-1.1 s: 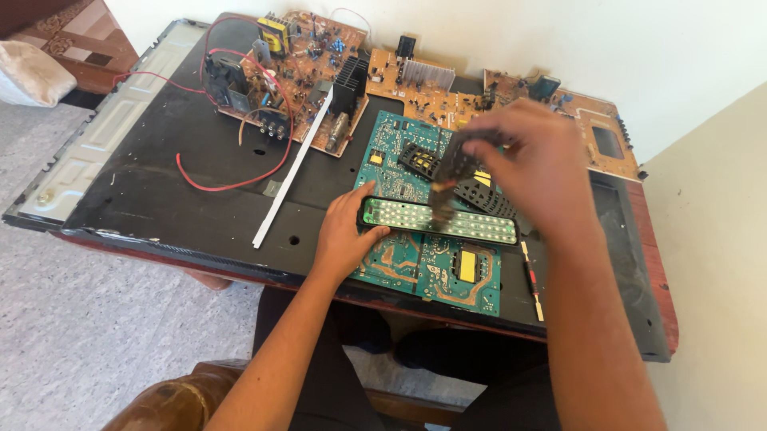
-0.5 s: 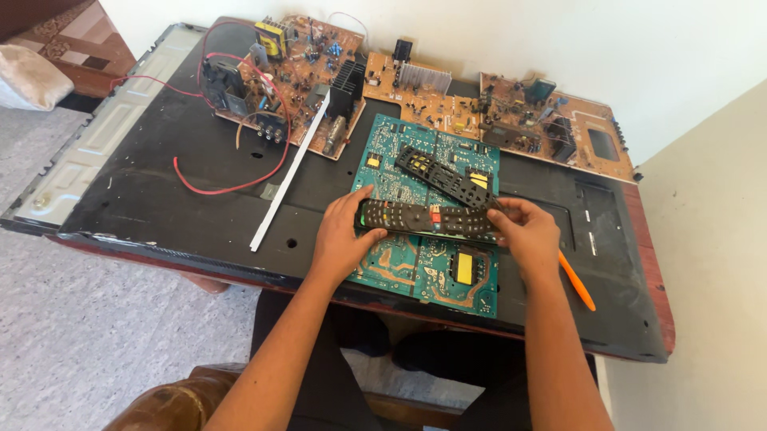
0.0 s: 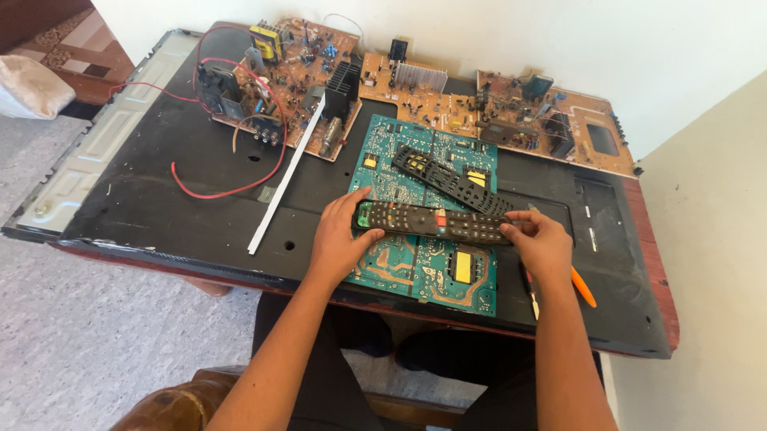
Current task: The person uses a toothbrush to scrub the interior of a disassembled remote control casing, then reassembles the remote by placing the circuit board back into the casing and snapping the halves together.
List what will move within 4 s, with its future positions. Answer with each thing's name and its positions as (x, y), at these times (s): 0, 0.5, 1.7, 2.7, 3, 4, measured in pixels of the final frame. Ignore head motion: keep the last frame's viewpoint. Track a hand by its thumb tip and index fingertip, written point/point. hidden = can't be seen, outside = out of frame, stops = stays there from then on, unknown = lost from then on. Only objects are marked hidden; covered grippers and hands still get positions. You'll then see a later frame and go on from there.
black perforated remote front casing: (451, 182) (451, 182) (449, 182) (422, 176) (416, 195) (391, 215)
orange toothbrush: (575, 277) (575, 277) (575, 277) (575, 277) (575, 277) (553, 248)
left hand: (383, 236)/(368, 188) (383, 236)/(368, 188) (382, 237)/(367, 189) (384, 233)/(358, 181) (351, 193)/(344, 163) (367, 190)/(412, 192)
right hand: (504, 229)/(512, 217) (505, 230)/(519, 213) (479, 206)/(492, 186) (456, 215)/(458, 165) (439, 243)/(453, 192) (539, 250)/(543, 230)

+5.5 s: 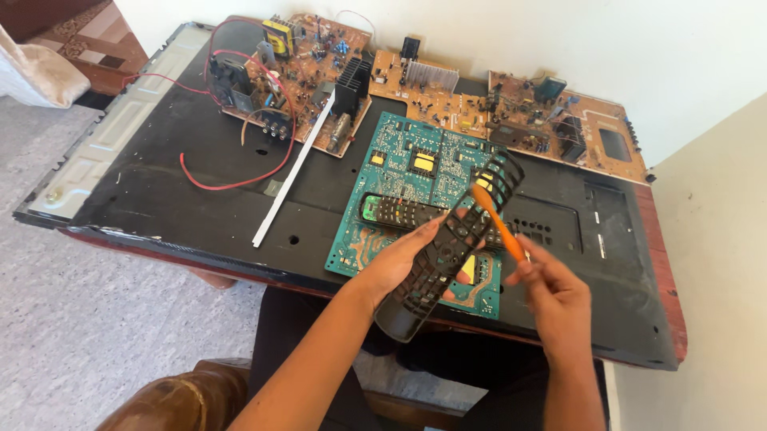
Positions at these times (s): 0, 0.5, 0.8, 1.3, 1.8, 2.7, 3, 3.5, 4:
black perforated remote front casing: (451, 245) (432, 237) (454, 254) (441, 237) (430, 231) (445, 239) (443, 248) (442, 259) (449, 236)
orange toothbrush: (506, 235) (462, 284) (548, 215) (483, 254) (465, 281) (485, 257) (504, 242) (540, 226) (482, 281)
left hand: (433, 220)/(462, 212) (417, 212)/(445, 201) (437, 227)/(467, 221) (422, 214)/(452, 210) (414, 210)/(444, 204) (426, 218)/(453, 218) (427, 224)/(458, 219) (431, 230)/(462, 224) (426, 221)/(459, 218)
right hand: (521, 266)/(519, 242) (490, 304)/(477, 281) (552, 250)/(557, 228) (506, 283)/(497, 263) (493, 306)/(476, 284) (510, 284)/(501, 263) (516, 274)/(512, 248) (548, 261)/(548, 239) (510, 300)/(497, 275)

